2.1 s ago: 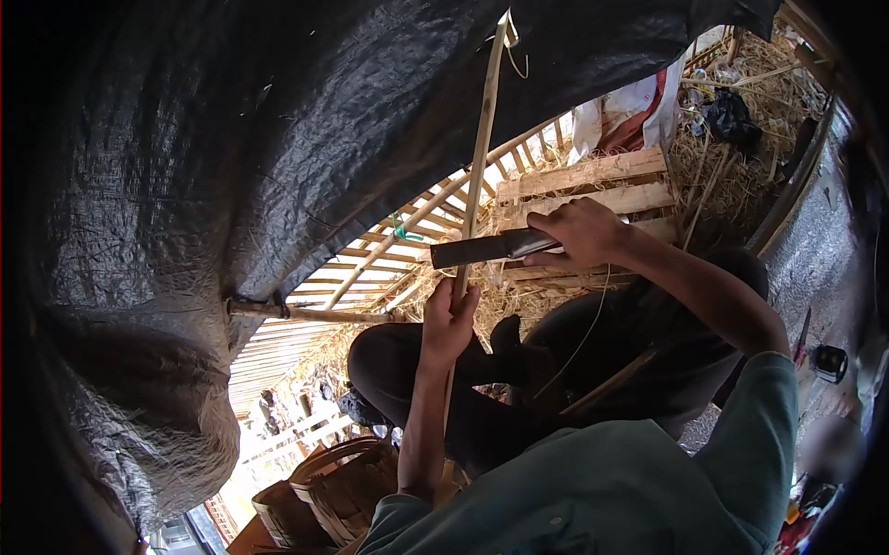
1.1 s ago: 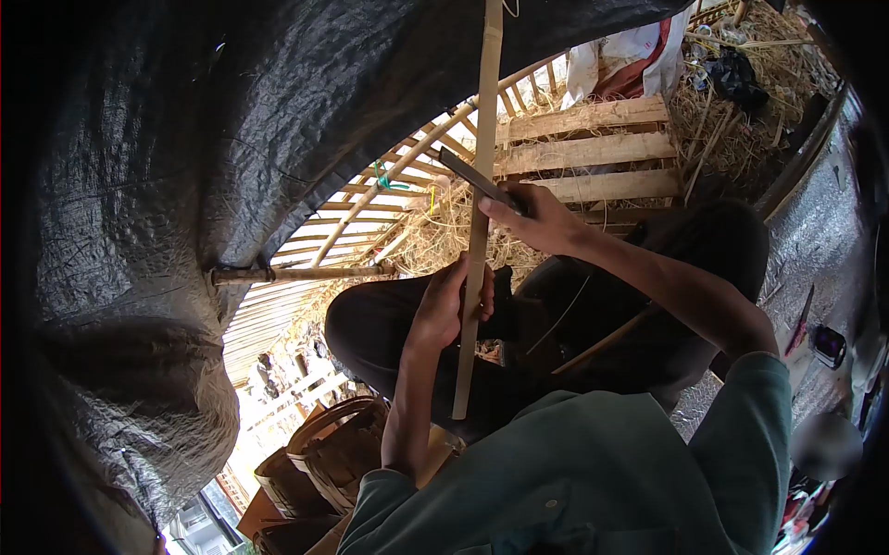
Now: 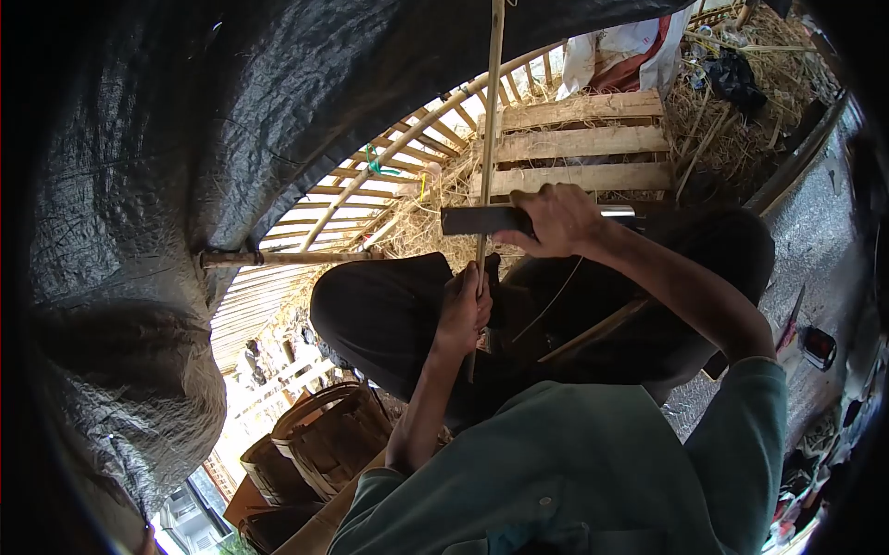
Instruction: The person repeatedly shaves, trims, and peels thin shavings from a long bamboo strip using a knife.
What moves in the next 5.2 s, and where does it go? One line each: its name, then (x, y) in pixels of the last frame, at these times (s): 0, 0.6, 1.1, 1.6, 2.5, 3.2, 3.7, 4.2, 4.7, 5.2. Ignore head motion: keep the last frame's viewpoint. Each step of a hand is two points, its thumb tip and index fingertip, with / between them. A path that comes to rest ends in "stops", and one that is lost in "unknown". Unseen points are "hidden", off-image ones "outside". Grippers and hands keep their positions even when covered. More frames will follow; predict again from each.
long bamboo strip: (488, 164) (490, 154) (488, 157) (491, 148) stops
broad-bladed knife: (517, 218) (523, 196) (521, 213) (530, 193) (522, 181) (520, 173) (521, 191) (520, 186) (522, 181) (524, 199)
right hand: (498, 246)/(529, 214) (500, 214)/(531, 194) (503, 225)/(527, 197) (509, 210)/(537, 186) (497, 199)/(527, 181) (502, 200)/(519, 165) (507, 211)/(522, 179) (504, 206)/(520, 173) (503, 208)/(520, 176) (505, 218)/(527, 187)

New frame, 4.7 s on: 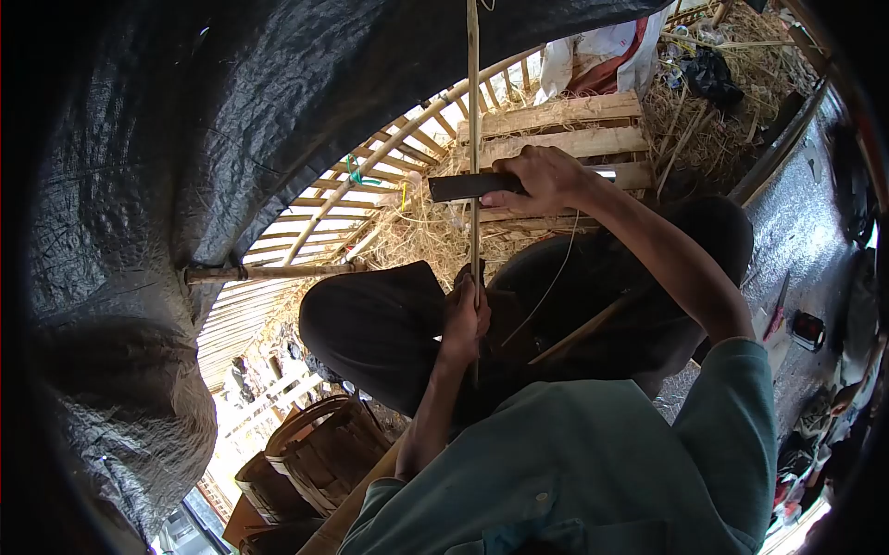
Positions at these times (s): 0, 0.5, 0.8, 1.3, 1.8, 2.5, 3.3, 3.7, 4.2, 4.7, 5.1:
long bamboo strip: (475, 153) (476, 152) (474, 151) (473, 158) (475, 157) (473, 158) (458, 176) (454, 181) (444, 211) (444, 191) (439, 170)
broad-bladed knife: (508, 182) (510, 200) (508, 220) (510, 191) (506, 215) (506, 202) (490, 218) (489, 233) (477, 180) (469, 226) (473, 229)
left hand: (466, 276)/(481, 297) (468, 275)/(481, 297) (470, 272)/(479, 294) (468, 276)/(479, 300) (467, 277)/(480, 300) (469, 275)/(481, 296) (448, 298)/(466, 322) (441, 301)/(457, 327) (437, 313)/(456, 336) (434, 318)/(451, 341) (432, 296)/(447, 319)
right hand: (491, 209)/(505, 178) (493, 219)/(512, 188) (495, 247)/(508, 205) (488, 213)/(514, 186) (491, 232)/(511, 197) (488, 225)/(514, 199) (471, 243)/(498, 206) (469, 248)/(495, 214) (456, 203)/(487, 185) (457, 260)/(472, 222) (459, 259)/(470, 216)

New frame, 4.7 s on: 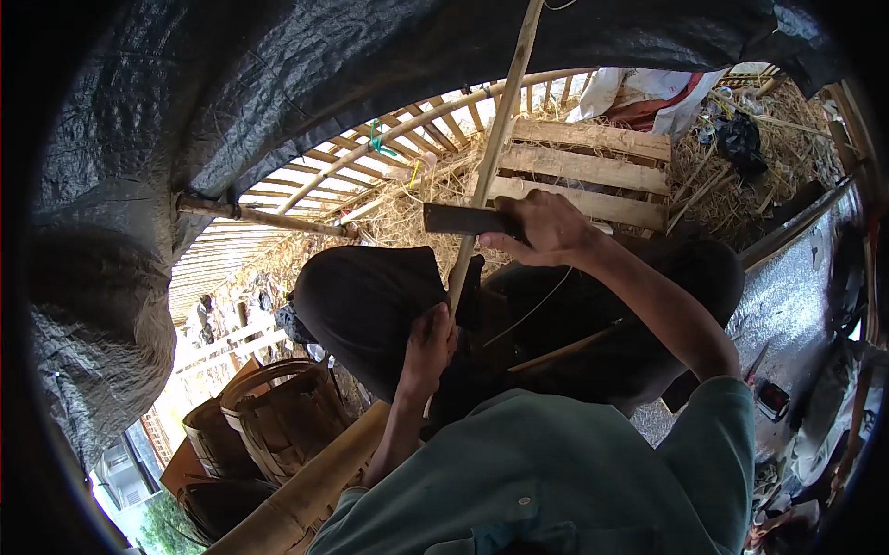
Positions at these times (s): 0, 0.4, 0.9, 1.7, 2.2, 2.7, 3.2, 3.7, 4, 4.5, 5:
long bamboo strip: (485, 180) (486, 158) (502, 115) (530, 58) (568, 116) (544, 201) (530, 194) (520, 214) (525, 206) (538, 170) (540, 172)
broad-bladed knife: (503, 222) (505, 226) (516, 206) (539, 177) (562, 262) (540, 356) (546, 264) (559, 219) (541, 294) (571, 200) (590, 107)
left hand: (443, 305)/(454, 332) (445, 282)/(455, 309) (460, 267)/(469, 288) (505, 194)/(505, 224) (532, 283)/(534, 314) (497, 395)/(511, 422) (481, 390)/(493, 418) (471, 397)/(486, 427) (488, 400)/(498, 420) (500, 405)/(495, 403) (510, 399)/(502, 406)
right hand: (485, 252)/(505, 218) (485, 252)/(504, 213) (491, 222)/(522, 208) (515, 187)/(546, 188) (539, 298)/(576, 254) (521, 390)/(542, 321) (522, 288)/(552, 266) (539, 226)/(565, 241) (520, 319)/(548, 277) (560, 218)/(581, 188) (551, 95)/(593, 127)

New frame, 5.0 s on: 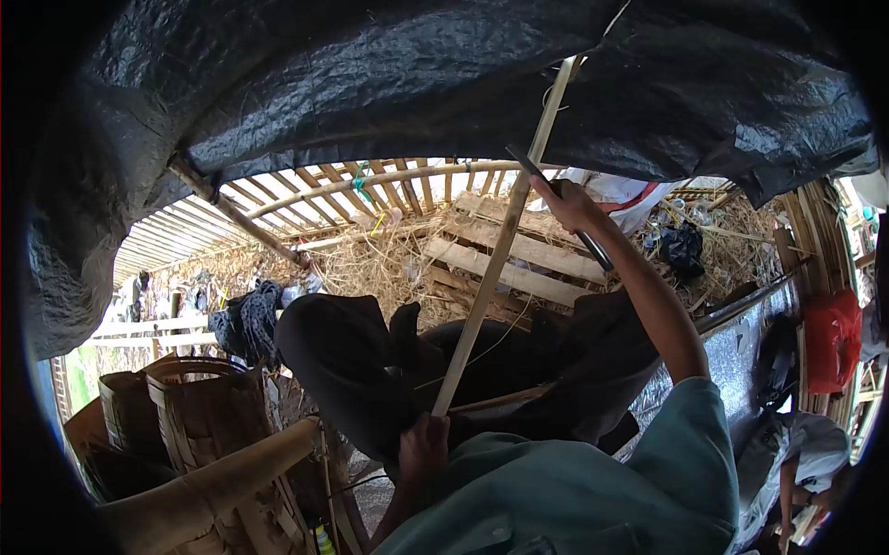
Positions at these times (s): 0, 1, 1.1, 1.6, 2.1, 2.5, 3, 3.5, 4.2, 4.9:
long bamboo strip: (506, 236) (506, 263) (501, 261) (493, 266) (495, 254) (491, 267) (495, 252) (496, 257) (492, 271) (490, 269)
broad-bladed knife: (556, 194) (480, 381) (477, 379) (467, 397) (521, 303) (518, 278) (515, 293) (511, 317) (531, 260) (516, 303)
left hand: (447, 421)/(438, 427) (446, 395)/(459, 404) (439, 394)/(452, 403) (435, 392)/(444, 408) (435, 397)/(434, 422) (436, 396)/(435, 419) (432, 391)/(427, 420) (441, 392)/(442, 419) stops
right hand: (530, 179)/(554, 210) (462, 407)/(483, 383) (463, 401)/(481, 376) (457, 412)/(463, 379) (498, 324)/(519, 302) (501, 292)/(522, 287) (503, 306)/(516, 288) (508, 325)/(510, 310) (519, 273)/(524, 265) (512, 297)/(517, 288)

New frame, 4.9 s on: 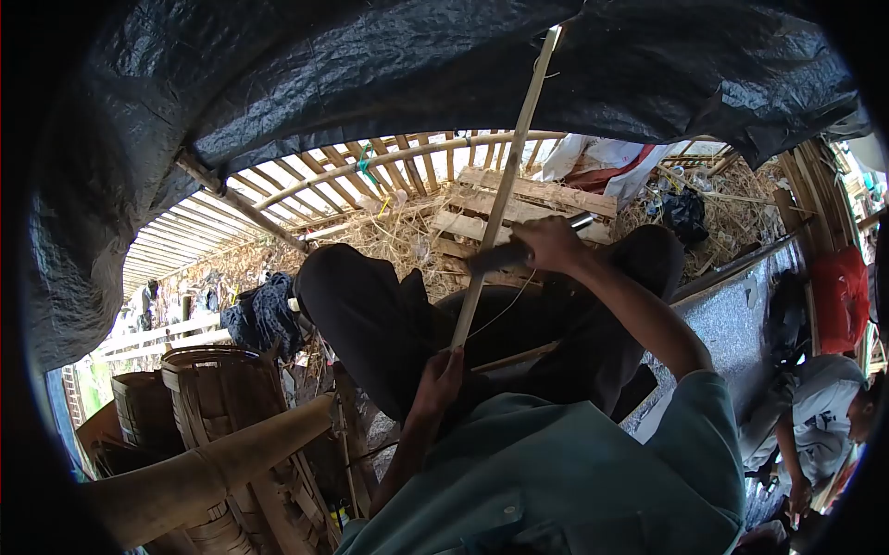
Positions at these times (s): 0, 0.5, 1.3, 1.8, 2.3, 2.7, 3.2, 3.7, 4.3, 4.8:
long bamboo strip: (497, 215) (499, 222) (495, 217) (501, 200) (503, 197) (500, 201) (507, 206) (501, 207) (508, 205) (511, 221)
broad-bladed knife: (525, 248) (550, 187) (540, 187) (547, 161) (555, 130) (552, 138) (550, 140) (543, 156) (566, 135) (575, 131)
left hand: (456, 346)/(461, 367) (461, 346)/(466, 371) (457, 341)/(459, 371) (460, 336)/(458, 363) (462, 335)/(462, 366) (463, 336)/(466, 360) (469, 350)/(470, 375) (446, 383)/(450, 412) (461, 381)/(462, 400) (465, 387)/(463, 399)
right hand: (521, 242)/(524, 233) (541, 205)/(544, 197) (542, 184)/(539, 178) (552, 174)/(549, 165) (553, 145)/(554, 136) (549, 147)/(553, 143) (550, 148)/(546, 133) (542, 162)/(548, 156) (543, 117)/(547, 129) (556, 119)/(559, 127)

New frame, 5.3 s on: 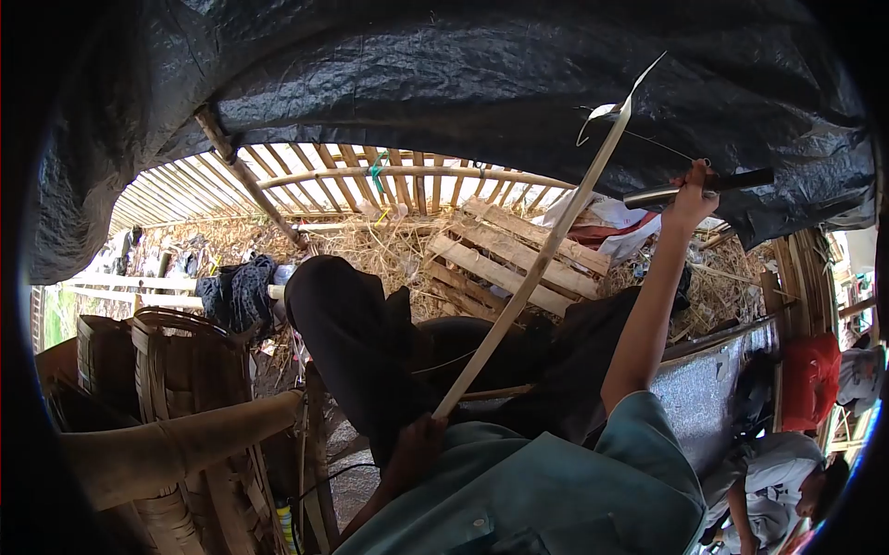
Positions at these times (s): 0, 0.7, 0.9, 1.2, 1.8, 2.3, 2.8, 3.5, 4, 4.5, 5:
long bamboo strip: (538, 266) (569, 256) (570, 260) (548, 251) (521, 261) (508, 270) (520, 271) (529, 262) (529, 263) (514, 271) (514, 267)
broad-bladed knife: (697, 186) (808, 210) (820, 212) (757, 183) (606, 200) (550, 233) (501, 303) (828, 229) (782, 237) (542, 254) (534, 257)
left hand: (443, 421)/(435, 429) (432, 438)/(421, 441) (428, 436)/(419, 440) (427, 435)/(419, 440) (459, 418)/(449, 402) (483, 333)/(475, 329) (483, 336)/(476, 333) (476, 360)/(469, 359) (473, 362)/(467, 365) (463, 363)/(461, 366) (496, 290)/(492, 319)
right hand: (698, 160)/(696, 164) (823, 191)/(820, 199) (837, 194)/(834, 199) (751, 149)/(749, 150) (589, 182)/(590, 190) (531, 226)/(531, 230) (490, 307)/(487, 293) (841, 201)/(830, 205) (785, 206)/(777, 201) (540, 267)/(546, 258) (538, 271)/(541, 259)

